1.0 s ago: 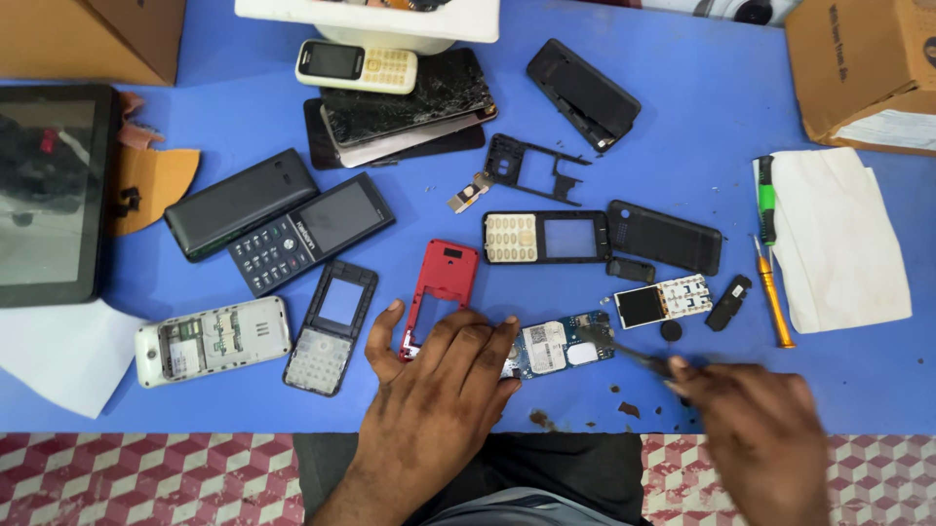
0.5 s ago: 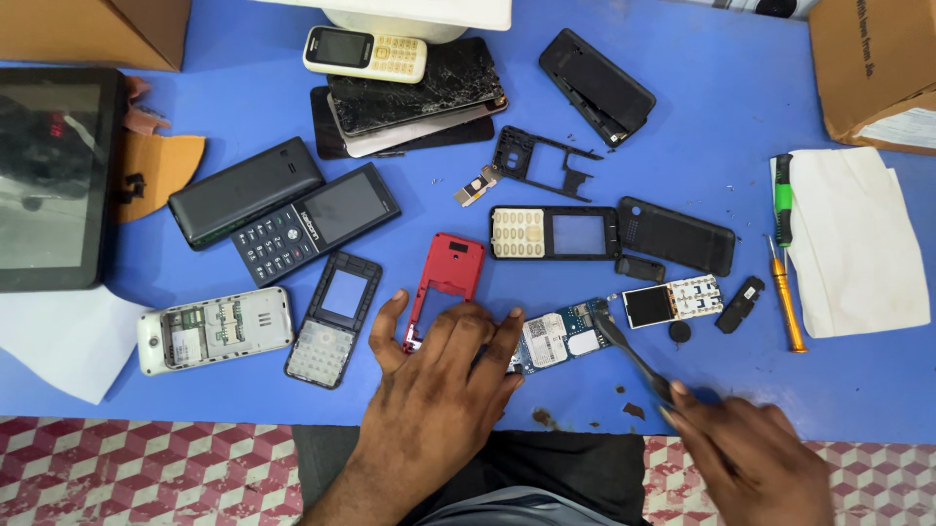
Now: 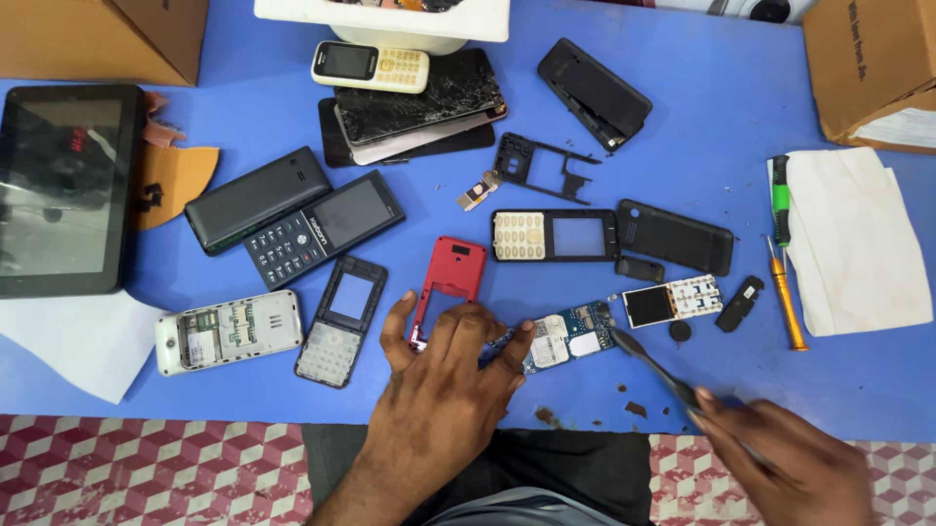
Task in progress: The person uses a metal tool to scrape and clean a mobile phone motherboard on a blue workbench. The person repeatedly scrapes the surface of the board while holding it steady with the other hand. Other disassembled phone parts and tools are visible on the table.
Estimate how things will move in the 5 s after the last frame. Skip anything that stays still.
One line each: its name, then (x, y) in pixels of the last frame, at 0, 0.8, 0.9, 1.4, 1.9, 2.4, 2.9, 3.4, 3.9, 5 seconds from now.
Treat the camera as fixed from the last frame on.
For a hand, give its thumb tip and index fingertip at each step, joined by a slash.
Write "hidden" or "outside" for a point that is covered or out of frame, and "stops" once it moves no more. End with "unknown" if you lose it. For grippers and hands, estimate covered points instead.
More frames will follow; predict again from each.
dark gray cleaning brush: (674, 384) (596, 398) (590, 407) (580, 403) (585, 397) (581, 392) (570, 401) (580, 390) (581, 371) (600, 381)
left hand: (514, 386)/(526, 329) (514, 386)/(526, 332) (515, 386)/(525, 332) (519, 391)/(514, 314) (517, 392)/(511, 314) (517, 391)/(510, 314) (516, 391)/(504, 307) (517, 389)/(508, 312) (517, 388)/(510, 316) (515, 388)/(519, 333)
right hand: (693, 421)/(697, 391) (623, 435)/(626, 405) (620, 437)/(623, 404) (607, 435)/(606, 408) (603, 435)/(601, 398) (609, 422)/(611, 397) (604, 428)/(600, 405) (628, 405)/(610, 381) (629, 375)/(616, 369) (635, 414)/(636, 394)

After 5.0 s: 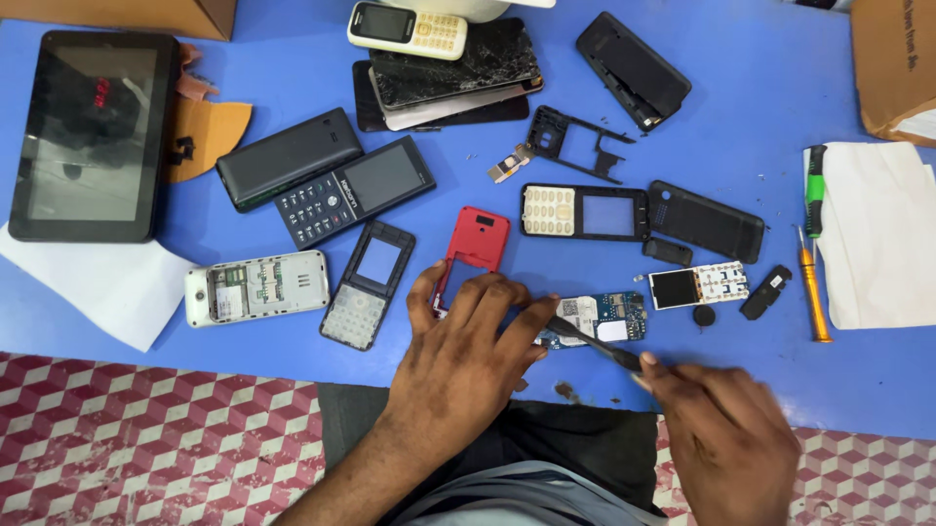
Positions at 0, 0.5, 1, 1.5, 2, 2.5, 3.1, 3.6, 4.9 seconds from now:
dark gray cleaning brush: (622, 358) (596, 376) (599, 386) (599, 404) (589, 400) (636, 410) (656, 373) (655, 377) (654, 365)
left hand: (538, 359)/(548, 303) (540, 361)/(542, 292) (543, 361)/(548, 304) (545, 381)/(544, 308) (548, 386)/(538, 308) (555, 394)/(540, 310) (545, 355)/(539, 316) (543, 357)/(540, 317) (513, 377)/(566, 324)
right hand: (654, 392)/(658, 372) (610, 424)/(615, 396) (613, 429)/(620, 386) (618, 443)/(618, 401) (597, 428)/(595, 391) (654, 449)/(652, 413) (645, 409)/(653, 378) (653, 418)/(661, 384) (671, 406)/(673, 371)

